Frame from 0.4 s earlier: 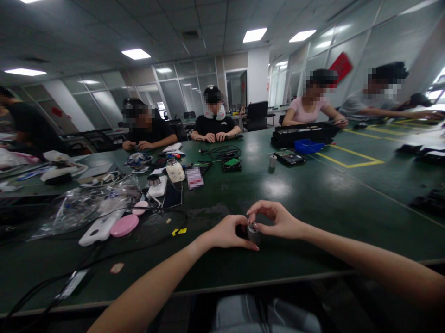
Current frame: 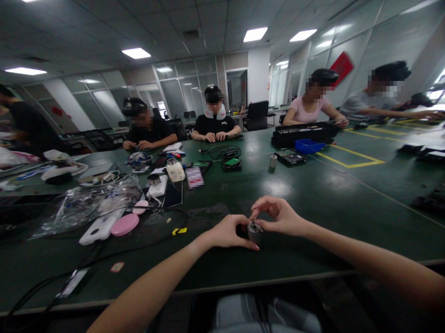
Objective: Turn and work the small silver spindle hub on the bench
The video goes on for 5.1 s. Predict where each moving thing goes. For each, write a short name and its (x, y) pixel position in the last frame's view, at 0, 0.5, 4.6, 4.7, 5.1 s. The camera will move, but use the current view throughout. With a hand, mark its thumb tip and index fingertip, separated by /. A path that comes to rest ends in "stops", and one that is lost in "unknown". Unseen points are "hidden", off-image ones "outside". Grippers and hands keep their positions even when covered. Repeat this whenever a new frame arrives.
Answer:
tiny metal gear: (254, 222) (275, 272) (260, 214) (259, 213) (253, 224)
right hand: (257, 225)/(252, 209) (269, 230)/(261, 215) (266, 220)/(256, 204) (264, 220)/(255, 202) (258, 231)/(251, 214)

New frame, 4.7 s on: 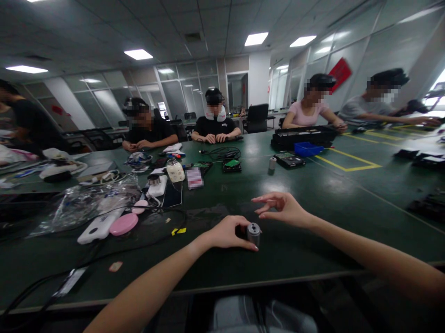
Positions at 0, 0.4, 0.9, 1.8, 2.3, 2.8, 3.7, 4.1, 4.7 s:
tiny metal gear: (258, 214) (252, 225) (252, 225) hidden hidden hidden (259, 222) (254, 226) hidden
right hand: (263, 221)/(255, 203) (257, 231)/(250, 214) (255, 233)/(250, 219) (254, 230)/(251, 224) (274, 227)/(264, 213) (281, 219)/(273, 209) (263, 221)/(260, 220) (257, 224)/(254, 225) (255, 231)/(252, 230)

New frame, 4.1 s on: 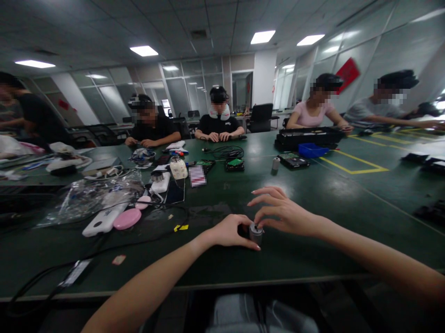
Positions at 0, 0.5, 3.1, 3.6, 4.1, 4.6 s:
left hand: (261, 252)/(262, 235) (261, 251)/(257, 238) (262, 253)/(261, 237) (260, 252)/(258, 237) (259, 253)/(254, 240) (260, 254)/(251, 239)
right hand: (260, 223)/(257, 225) (258, 230)/(255, 230) (273, 226)/(267, 219) (259, 225)/(255, 223) (255, 229)/(253, 227) (252, 231)/(253, 229)

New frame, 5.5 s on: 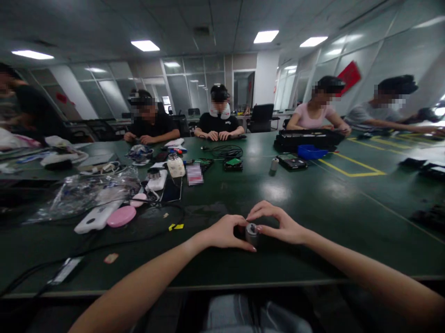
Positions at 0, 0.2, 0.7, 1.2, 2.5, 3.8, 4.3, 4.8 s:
right hand: (257, 230)/(249, 223) (256, 231)/(251, 227) (263, 212)/(259, 211) (266, 220)/(263, 214) (258, 226)/(257, 221) (256, 231)/(251, 225) (264, 216)/(261, 214) (263, 213)/(261, 212)

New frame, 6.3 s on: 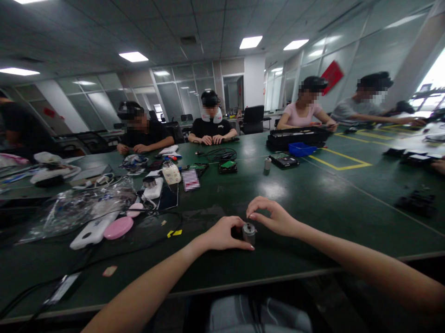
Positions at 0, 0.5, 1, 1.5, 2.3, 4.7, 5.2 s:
tiny metal gear: (249, 217) (249, 220) (250, 223) hidden hidden (261, 213) (261, 213)
right hand: (249, 215)/(248, 218) (259, 220)/(255, 215) (250, 223)/(249, 222) (249, 230)/(245, 226) (261, 220)/(257, 215) unknown

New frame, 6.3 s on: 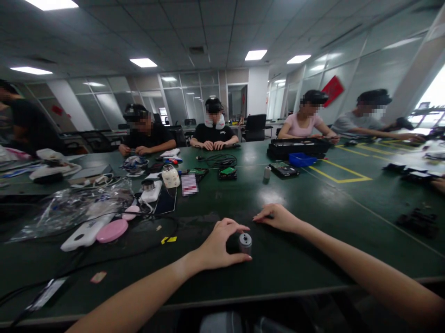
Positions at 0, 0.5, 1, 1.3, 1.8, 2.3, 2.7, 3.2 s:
tiny metal gear: (254, 220) (248, 217) (245, 235) (245, 233) (245, 235) (246, 234) stops
left hand: (251, 264)/(250, 232) (251, 263)/(248, 242) (250, 262)/(247, 240) (250, 263)/(248, 232) (250, 260)/(244, 227) (246, 234)/(245, 232) (232, 224)/(229, 223) (245, 232)/(247, 231)
right hand: (257, 222)/(252, 221) (251, 223)/(247, 218) (246, 238)/(243, 235) (246, 237)/(243, 233) (247, 241)/(243, 231) (254, 245)/(241, 233) (250, 260)/(237, 238) (249, 259)/(239, 240)

